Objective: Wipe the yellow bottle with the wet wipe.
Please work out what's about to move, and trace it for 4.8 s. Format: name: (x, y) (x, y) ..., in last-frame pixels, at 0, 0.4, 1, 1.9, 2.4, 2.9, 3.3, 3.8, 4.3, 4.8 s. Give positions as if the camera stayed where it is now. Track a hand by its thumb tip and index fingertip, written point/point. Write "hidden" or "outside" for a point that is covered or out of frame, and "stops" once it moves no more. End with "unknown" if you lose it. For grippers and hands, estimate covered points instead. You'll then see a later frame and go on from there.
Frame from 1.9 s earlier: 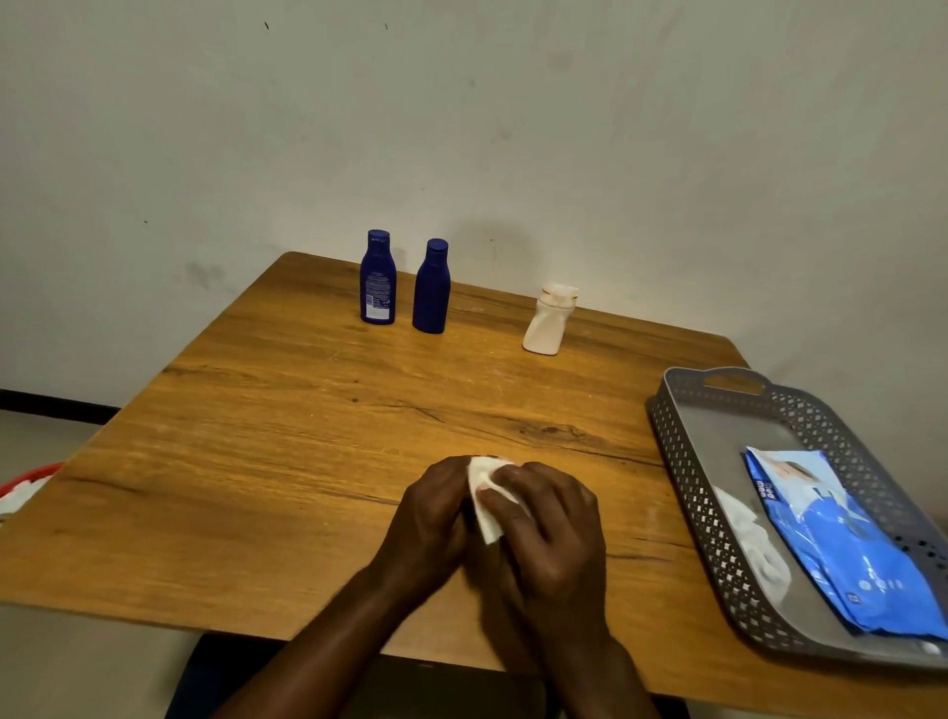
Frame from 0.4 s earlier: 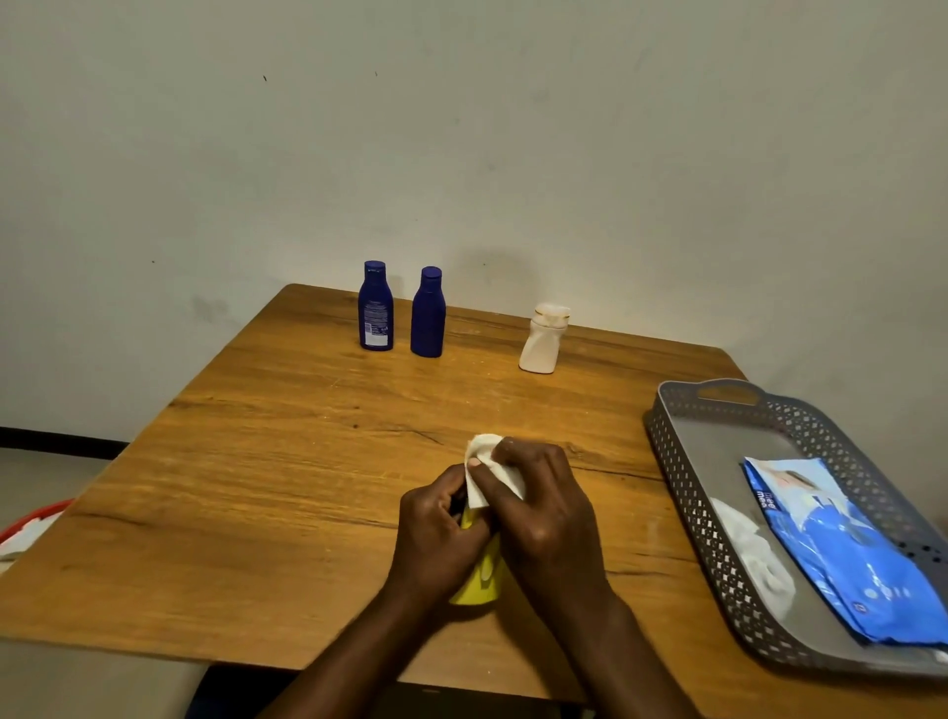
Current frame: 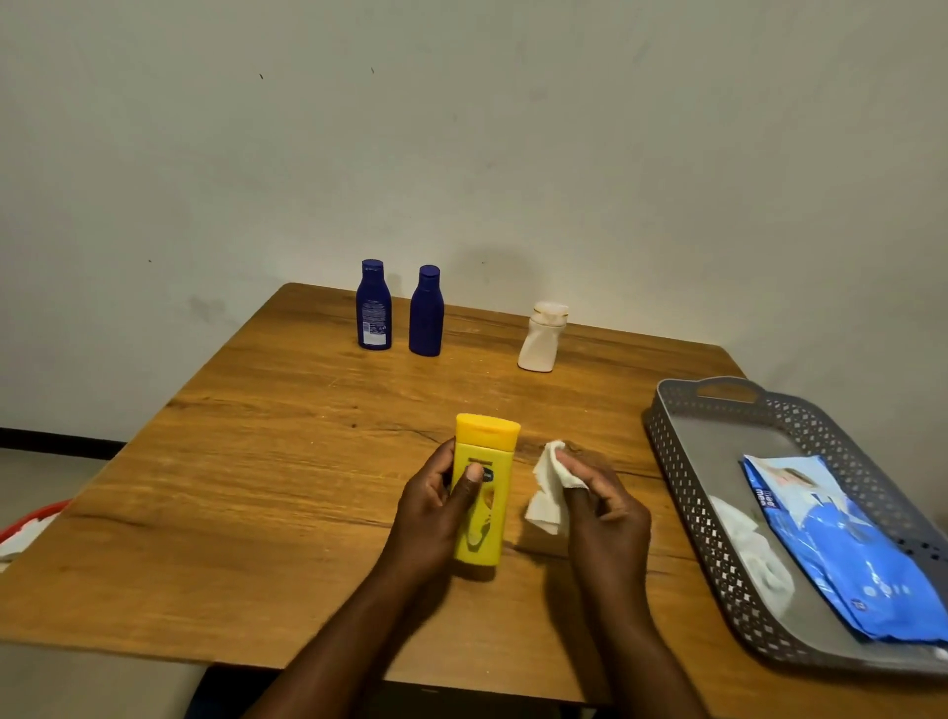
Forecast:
yellow bottle: (483, 489) (457, 505) (465, 530) (471, 509) (466, 505) (436, 473) (439, 452) (433, 454) (453, 477) (470, 479)
white wet wipe: (552, 488) (520, 489) (481, 457) (513, 471) (493, 466) (465, 558) (448, 573) (488, 564) (504, 570) (504, 570)
left hand: (481, 468)/(489, 444) (471, 481)/(467, 461) (479, 496)/(494, 471) (468, 478)/(483, 465) (456, 472)/(470, 469) (409, 457)/(422, 458) (422, 447)/(416, 436) (425, 450)/(416, 428) (445, 477)/(444, 442) (467, 486)/(467, 450)
right hand: (562, 477)/(556, 446) (531, 472)/(526, 440) (480, 485)/(481, 448) (514, 457)/(507, 436) (497, 486)/(493, 445) (474, 578)/(469, 530) (471, 581)/(439, 548) (489, 537)/(483, 533) (498, 517)/(508, 472) (475, 490)/(473, 466)

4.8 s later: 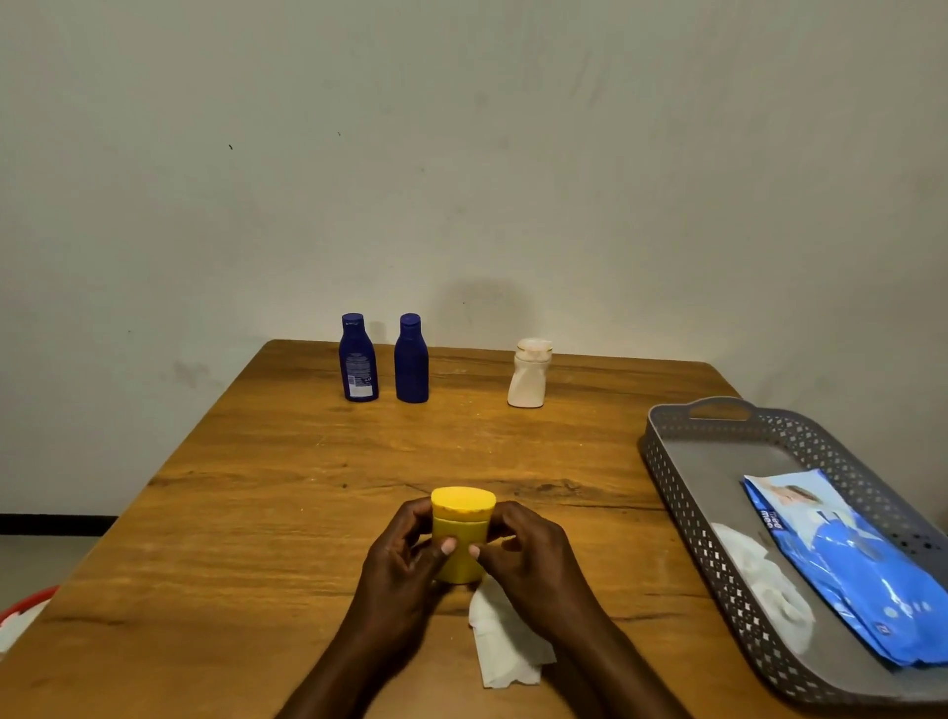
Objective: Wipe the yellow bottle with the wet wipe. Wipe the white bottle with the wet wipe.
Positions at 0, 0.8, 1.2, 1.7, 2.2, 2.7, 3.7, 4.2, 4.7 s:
yellow bottle: (462, 535) (467, 340) (448, 355) (455, 360) stops
left hand: (460, 542)/(457, 504) (457, 506)/(458, 489) (445, 560)/(450, 532) (444, 551)/(450, 521) (446, 548)/(452, 519) (439, 535)/(448, 513) (437, 533)/(439, 524) stops
right hand: (470, 544)/(464, 520) (478, 342)/(483, 328) (460, 355)/(462, 344) (466, 360)/(469, 347) (460, 365)/(485, 340) (460, 363)/(477, 338) (504, 369)/(558, 356) (506, 379)/(541, 372) (523, 385)/(552, 376)

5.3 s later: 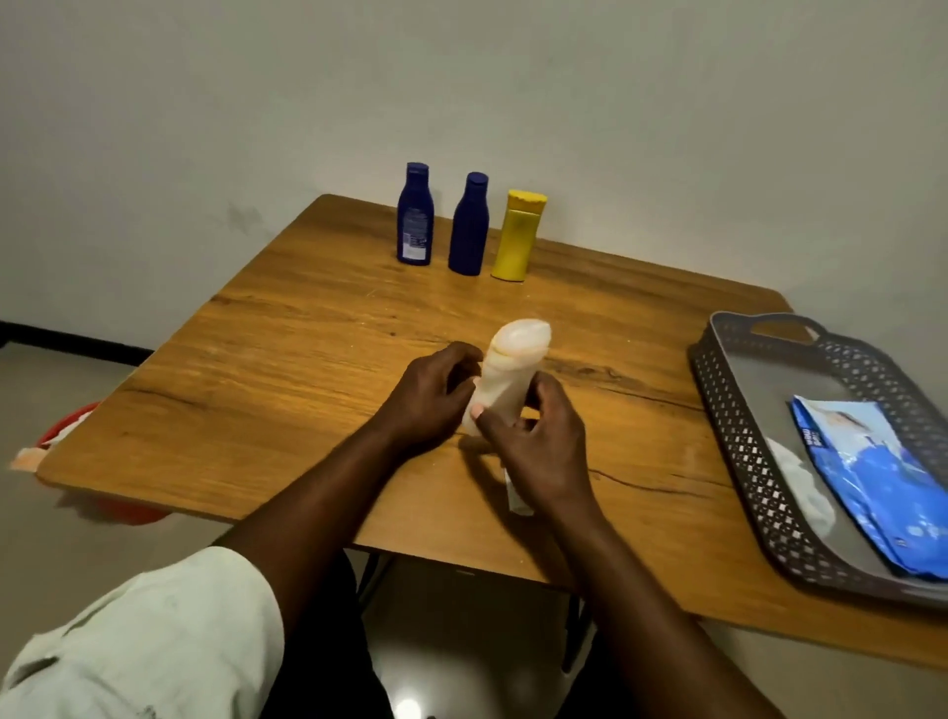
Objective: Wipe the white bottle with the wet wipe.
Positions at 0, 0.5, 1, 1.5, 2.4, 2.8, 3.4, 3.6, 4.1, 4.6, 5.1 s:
white bottle: (505, 378) (499, 391) (476, 379) (502, 361) (511, 365) (509, 362) (499, 368) (501, 359) (506, 365) (510, 369) (499, 360)
white wet wipe: (517, 494) (517, 494) (539, 468) (567, 449) (611, 356) (547, 290) (502, 335) (494, 372) (501, 434) (511, 312) (483, 410)
left hand: (483, 381)/(488, 356) (500, 402)/(510, 365) (480, 370)/(482, 356) (488, 342)/(519, 349) (491, 334)/(533, 349) (477, 328)/(520, 334) (475, 333)/(523, 335) (477, 333)/(531, 350) (478, 324)/(525, 358) (473, 327)/(526, 337) (493, 325)/(530, 352)
right hand: (476, 407)/(508, 369) (474, 411)/(503, 391) (557, 443)/(577, 407) (587, 433)/(589, 430) (614, 344)/(624, 326) (548, 302)/(551, 266) (513, 355)/(504, 325) (505, 379)/(493, 348) (502, 438)/(490, 414) (531, 322)/(515, 296) (485, 423)/(480, 390)

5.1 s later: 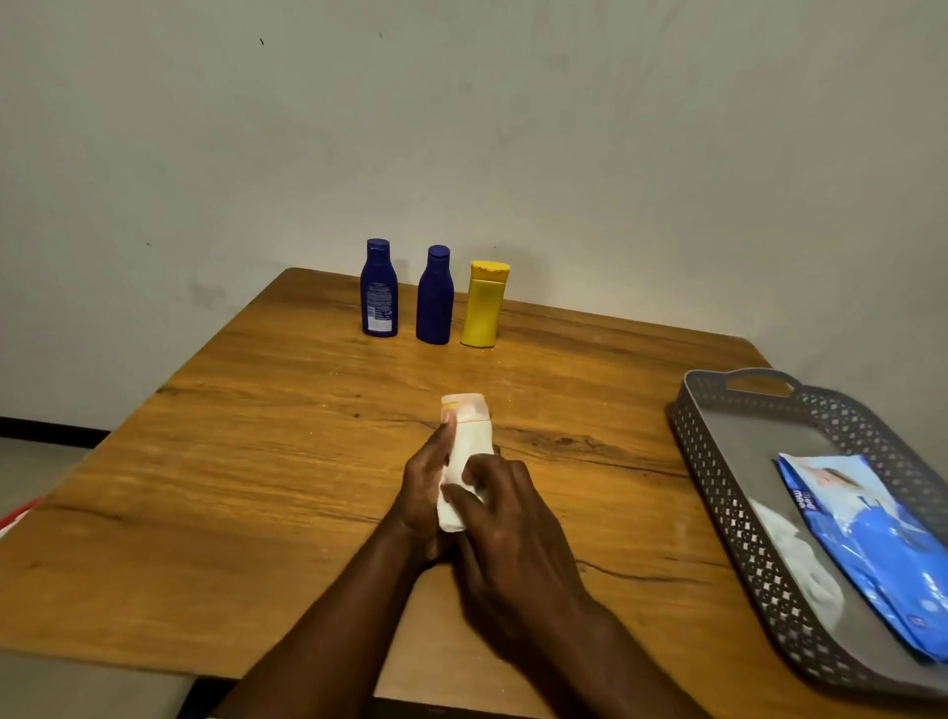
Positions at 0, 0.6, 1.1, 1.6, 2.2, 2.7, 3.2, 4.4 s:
white bottle: (467, 449) (487, 463) (464, 458) (447, 451) (446, 461) (478, 466) (477, 457) (472, 460)
white wet wipe: (455, 501) (534, 416) (492, 467) (470, 496) (538, 545) (479, 403) (463, 509) (499, 478)
left hand: (458, 411)/(501, 434) (466, 424)/(496, 427) (441, 418)/(492, 433) (408, 412)/(455, 441) (444, 419)/(472, 447) (460, 437)/(495, 432) (454, 423)/(502, 442) (454, 431)/(486, 438)
right hand: (454, 524)/(447, 485) (537, 408)/(513, 395) (495, 481)/(478, 458) (462, 530)/(464, 472) (549, 533)/(535, 511) (491, 415)/(477, 388) (466, 540)/(454, 497) (505, 491)/(493, 462)

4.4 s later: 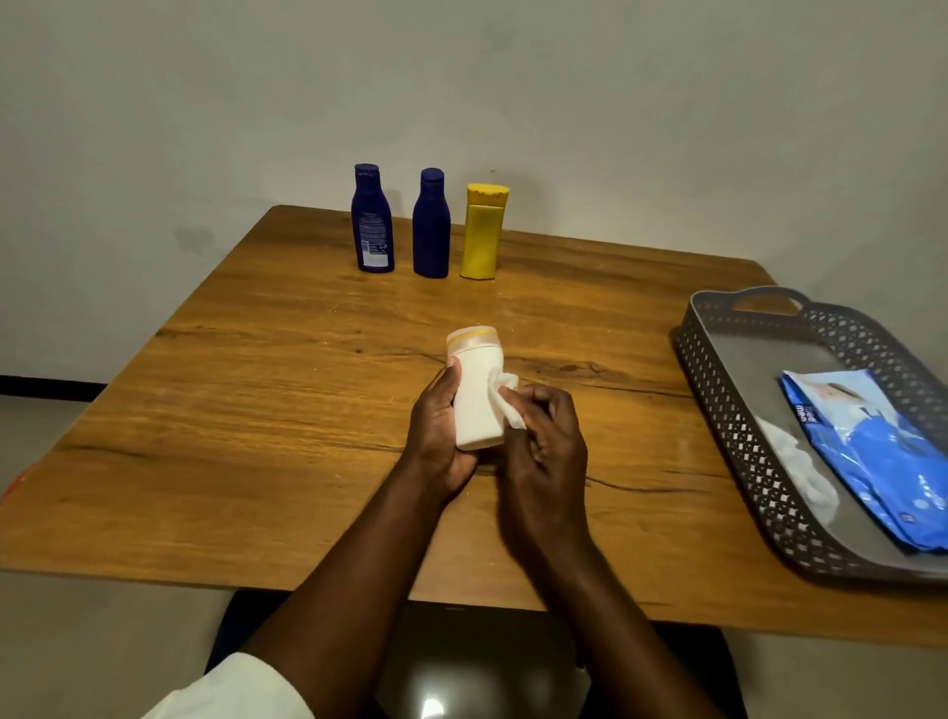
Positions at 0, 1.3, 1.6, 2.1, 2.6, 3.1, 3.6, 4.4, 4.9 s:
white bottle: (477, 388) (472, 386) (503, 388) (502, 396) (508, 398) (514, 399) (526, 415) (471, 401) (460, 400)
white wet wipe: (505, 402) (578, 450) (619, 401) (533, 406) (517, 393) (595, 397) (514, 381) (592, 337) (483, 357)
left hand: (458, 360)/(491, 366) (505, 386)/(460, 342) (528, 418)/(500, 345) (543, 428)/(508, 363) (547, 426)/(513, 346) (534, 431)/(517, 360) (528, 436)/(536, 379) (472, 377)/(477, 368) (444, 363)/(487, 358)
right hand: (511, 414)/(499, 386) (591, 446)/(585, 419) (624, 407)/(624, 368) (557, 432)/(543, 378) (515, 424)/(522, 366) (616, 364)/(586, 368) (532, 382)/(501, 377) (613, 323)/(596, 297) (481, 381)/(481, 341)

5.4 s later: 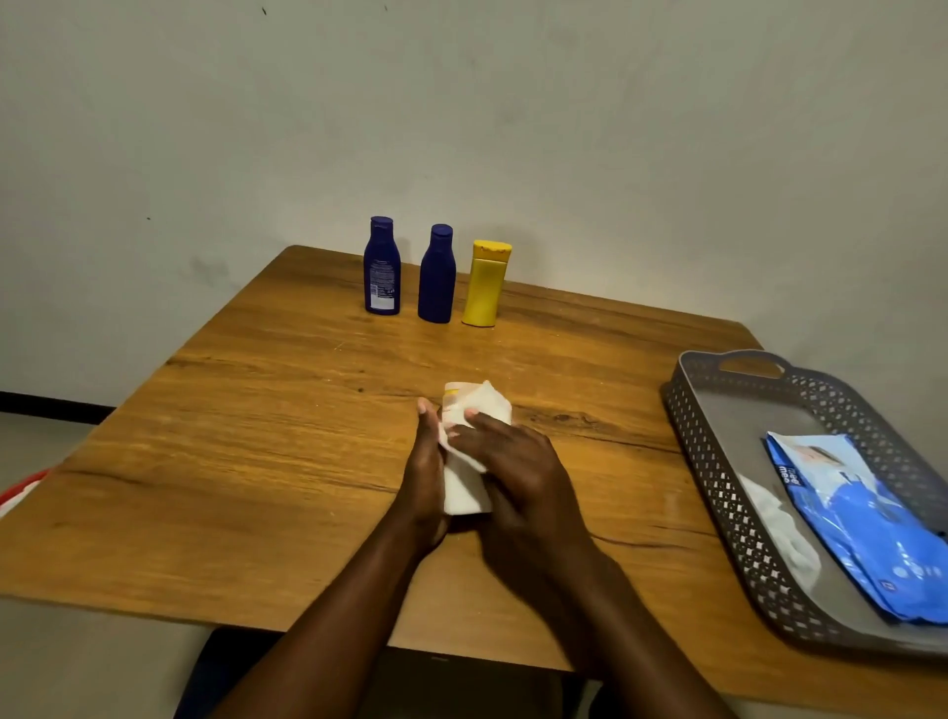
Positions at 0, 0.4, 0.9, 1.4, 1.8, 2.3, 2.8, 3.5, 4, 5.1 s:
white bottle: (465, 452) (485, 456) (494, 463) (464, 442) (462, 436) (472, 404) (456, 390) (486, 434) (490, 438) (552, 272)
white wet wipe: (477, 424) (552, 401) (508, 388) (476, 432) (541, 482) (530, 414) (489, 499) (511, 533) stops
left hand: (427, 400)/(495, 415) (488, 416)/(490, 411) (501, 429)/(463, 388) (463, 416)/(469, 406) (440, 407)/(449, 398) (449, 393)/(452, 380) (433, 383)/(431, 375) (481, 422)/(471, 381) (495, 444)/(488, 396) (477, 448)/(479, 441)
right hand: (479, 463)/(449, 429) (574, 400)/(560, 381) (534, 395)/(519, 383) (477, 468)/(467, 417) (567, 482)/(540, 465) (525, 450)/(543, 396) (518, 490)/(505, 466) (521, 497)/(540, 438) (489, 451)/(498, 420) (555, 277)/(564, 258)

